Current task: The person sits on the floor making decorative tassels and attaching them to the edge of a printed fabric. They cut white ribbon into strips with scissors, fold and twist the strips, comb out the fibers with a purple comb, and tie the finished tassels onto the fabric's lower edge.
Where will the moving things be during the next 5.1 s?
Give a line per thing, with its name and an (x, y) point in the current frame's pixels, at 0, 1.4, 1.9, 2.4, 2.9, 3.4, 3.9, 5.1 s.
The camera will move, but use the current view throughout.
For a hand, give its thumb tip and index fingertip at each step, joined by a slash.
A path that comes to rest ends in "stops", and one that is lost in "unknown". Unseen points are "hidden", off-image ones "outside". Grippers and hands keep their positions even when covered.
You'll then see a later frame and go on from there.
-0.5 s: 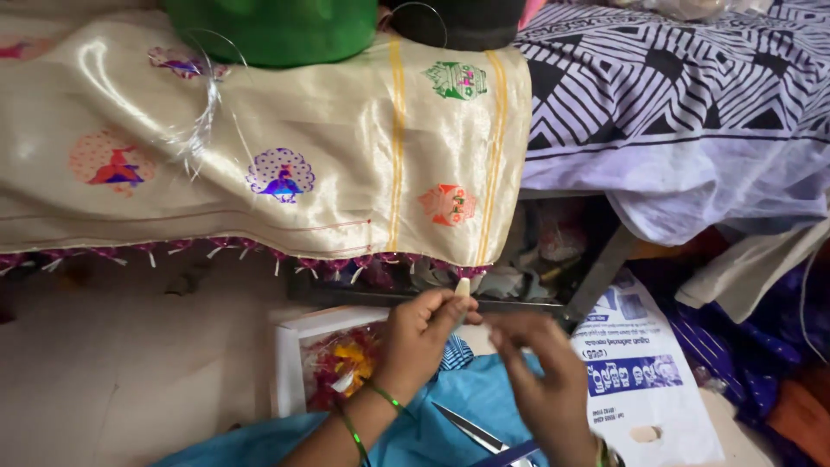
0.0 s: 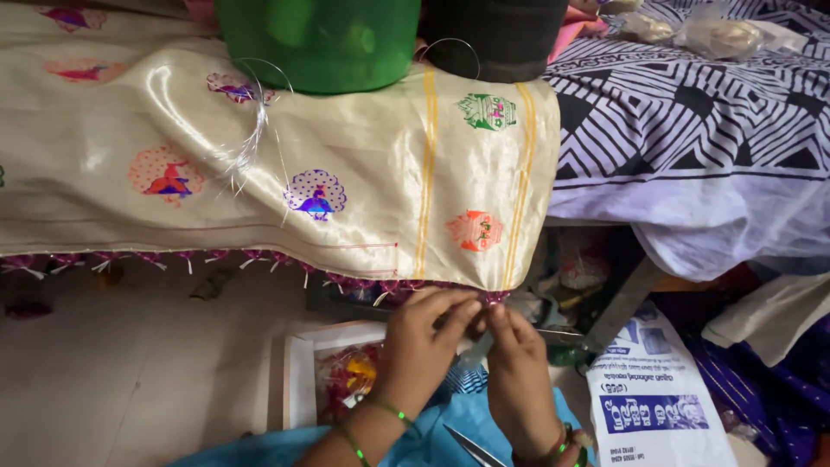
single silver thread strand: (283, 166) (283, 166) (273, 143) (442, 278) (428, 288) (462, 325) (455, 321) (446, 329)
small white tassel: hidden (498, 298) (490, 289) (490, 294) (490, 300) (490, 300) (490, 300) (476, 288)
left hand: (474, 309)/(472, 307) (472, 301)/(477, 305) (469, 299)/(475, 300) (473, 297)/(479, 299) (465, 290)/(479, 300) stops
right hand: (500, 313)/(482, 330) (291, 189)/(283, 195) (273, 175)/(257, 182) (441, 299)/(438, 294) (667, 360)/(659, 355) (579, 342)/(571, 318) (478, 361)/(478, 314) (460, 360)/(466, 324)

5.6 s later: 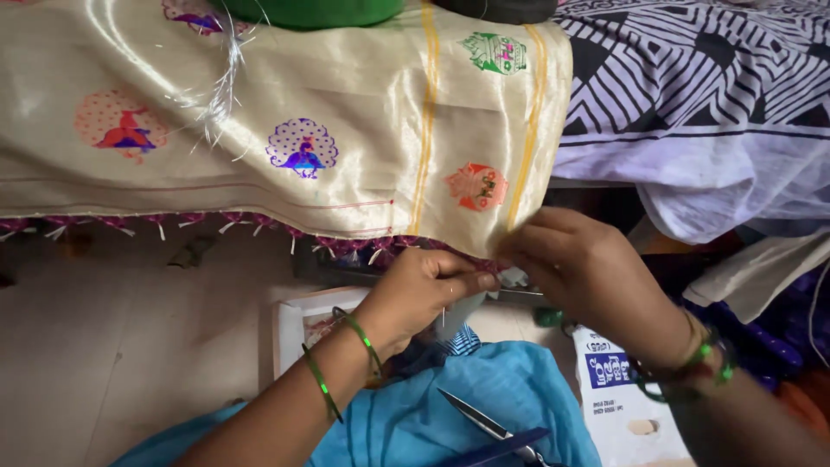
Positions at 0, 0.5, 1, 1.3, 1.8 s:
small white tassel: (511, 276) (464, 274) (468, 270) (478, 271) (480, 282)
left hand: (489, 282)/(489, 290) (461, 277)/(466, 266) (460, 281)/(459, 260) (471, 279)/(468, 266) (473, 286)/(475, 280)
right hand: (518, 264)/(513, 248) (461, 269)/(445, 256) (461, 251)/(459, 242) (469, 257)/(463, 248) (497, 291)/(495, 273)

